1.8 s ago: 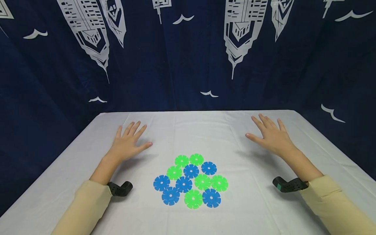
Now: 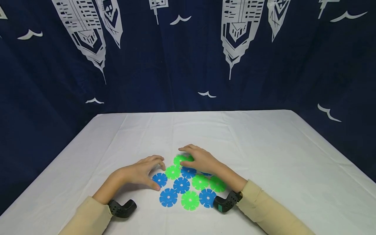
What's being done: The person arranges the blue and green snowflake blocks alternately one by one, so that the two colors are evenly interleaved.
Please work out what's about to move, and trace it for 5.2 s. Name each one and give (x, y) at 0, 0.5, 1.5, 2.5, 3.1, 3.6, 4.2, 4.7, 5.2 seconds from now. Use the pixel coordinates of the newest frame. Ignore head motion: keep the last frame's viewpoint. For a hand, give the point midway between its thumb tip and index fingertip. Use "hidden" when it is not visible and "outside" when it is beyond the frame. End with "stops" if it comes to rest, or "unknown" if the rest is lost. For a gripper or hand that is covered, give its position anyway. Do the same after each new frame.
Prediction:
blue snowflake block: (159, 180) (157, 172) (153, 155) (145, 153) stops
green snowflake block: (180, 161) (181, 160) (180, 161) (180, 161) (180, 160) (179, 159) (175, 155) (169, 150) (161, 152)
left hand: (167, 180) (164, 174) (160, 155) (151, 153) stops
right hand: (184, 157) (184, 159) (183, 161) (183, 161) (185, 160) (184, 156) (180, 151) (175, 146) (168, 149)

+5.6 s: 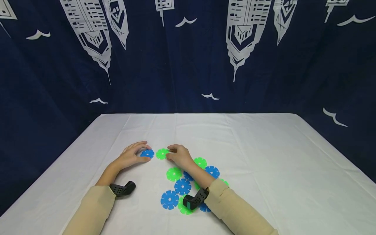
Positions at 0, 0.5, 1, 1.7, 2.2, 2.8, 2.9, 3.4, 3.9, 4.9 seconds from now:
blue snowflake block: (189, 176) (189, 176) (189, 176) (189, 176) (192, 174) (191, 173) (190, 172) (190, 172) (189, 171) (178, 152)
right hand: (170, 151) (168, 153) (171, 153) (191, 170) (194, 175) (193, 175) (193, 175) (191, 174) (191, 172) (183, 149)

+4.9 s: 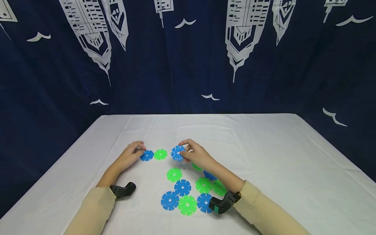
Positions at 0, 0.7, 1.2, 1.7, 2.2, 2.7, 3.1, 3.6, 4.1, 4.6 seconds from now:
right hand: (183, 149) (181, 148) (182, 151) (181, 153) (181, 152) (180, 152) (181, 152) (181, 151) (178, 153) (177, 169)

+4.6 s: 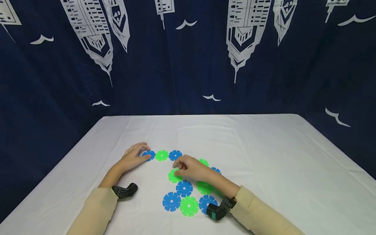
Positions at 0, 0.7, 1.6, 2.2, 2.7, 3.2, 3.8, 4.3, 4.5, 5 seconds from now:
green snowflake block: (176, 176) (176, 175) (177, 174) (174, 173) (177, 164) (195, 151) (192, 152) (191, 154) stops
right hand: (178, 170) (177, 177) (179, 175) (176, 173) (180, 161) (199, 146) (198, 151) (196, 154) stops

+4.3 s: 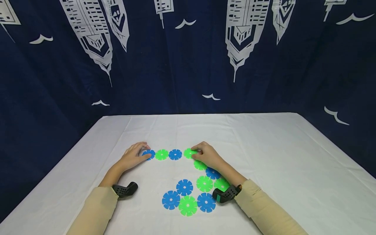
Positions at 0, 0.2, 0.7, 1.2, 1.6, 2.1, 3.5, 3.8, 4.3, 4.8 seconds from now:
right hand: (195, 153) (195, 153) (194, 154) (194, 154) (194, 153) (194, 153) (190, 158) (183, 177) (187, 191) (186, 192)

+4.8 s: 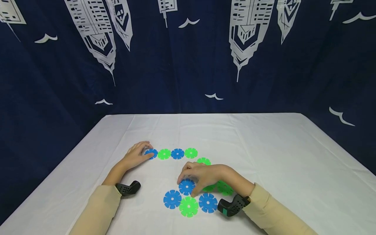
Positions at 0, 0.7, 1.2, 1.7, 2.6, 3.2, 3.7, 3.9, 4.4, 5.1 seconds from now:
blue snowflake block: (187, 187) (187, 186) (184, 184) (184, 176) (206, 149) (205, 152) stops
right hand: (189, 192) (192, 189) (187, 186) (186, 174) (211, 146) (211, 151) stops

